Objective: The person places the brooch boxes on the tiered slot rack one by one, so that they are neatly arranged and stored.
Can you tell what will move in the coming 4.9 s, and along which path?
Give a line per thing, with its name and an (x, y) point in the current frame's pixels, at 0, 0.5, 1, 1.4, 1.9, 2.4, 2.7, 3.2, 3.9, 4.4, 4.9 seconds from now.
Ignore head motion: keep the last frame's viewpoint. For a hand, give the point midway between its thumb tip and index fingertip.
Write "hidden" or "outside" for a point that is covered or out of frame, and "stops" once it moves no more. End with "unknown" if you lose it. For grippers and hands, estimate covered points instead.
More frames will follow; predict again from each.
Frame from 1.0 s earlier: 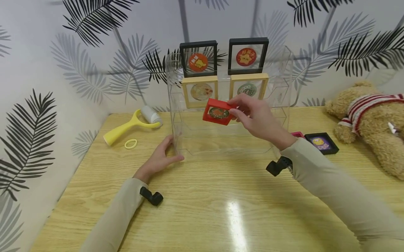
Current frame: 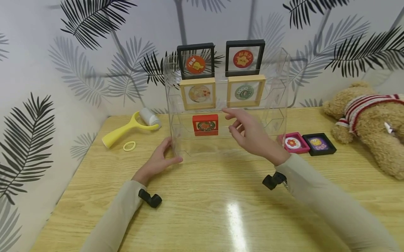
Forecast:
pink brooch box with flower badge: (294, 143) (294, 143) (294, 143) (295, 142) (293, 142) (296, 134) (304, 121) (315, 105) (267, 112) (247, 114) (237, 123)
right hand: (225, 119) (267, 117) (294, 120) (291, 139) (289, 140) (291, 134) (297, 124) (308, 110) (271, 109) (250, 108) (245, 116)

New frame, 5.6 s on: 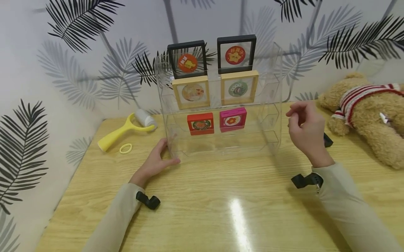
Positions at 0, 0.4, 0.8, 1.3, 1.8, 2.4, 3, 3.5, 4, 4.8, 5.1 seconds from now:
black brooch box with purple badge: (327, 141) (327, 141) (315, 137) (313, 139) (307, 140) (306, 125) (308, 117) (308, 103) (285, 104) (221, 129) (210, 139)
right hand: (287, 110) (298, 117) (309, 136) (307, 138) (301, 140) (301, 127) (310, 113) (317, 104) (295, 106) (231, 126) (217, 134)

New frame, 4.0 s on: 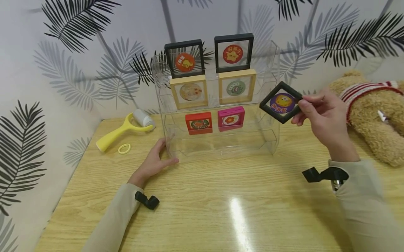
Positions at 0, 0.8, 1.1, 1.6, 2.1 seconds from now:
black brooch box with purple badge: (282, 103) (219, 129) (208, 138) (200, 150) (200, 149)
right hand: (293, 105) (229, 125) (216, 134) (206, 145) (216, 143)

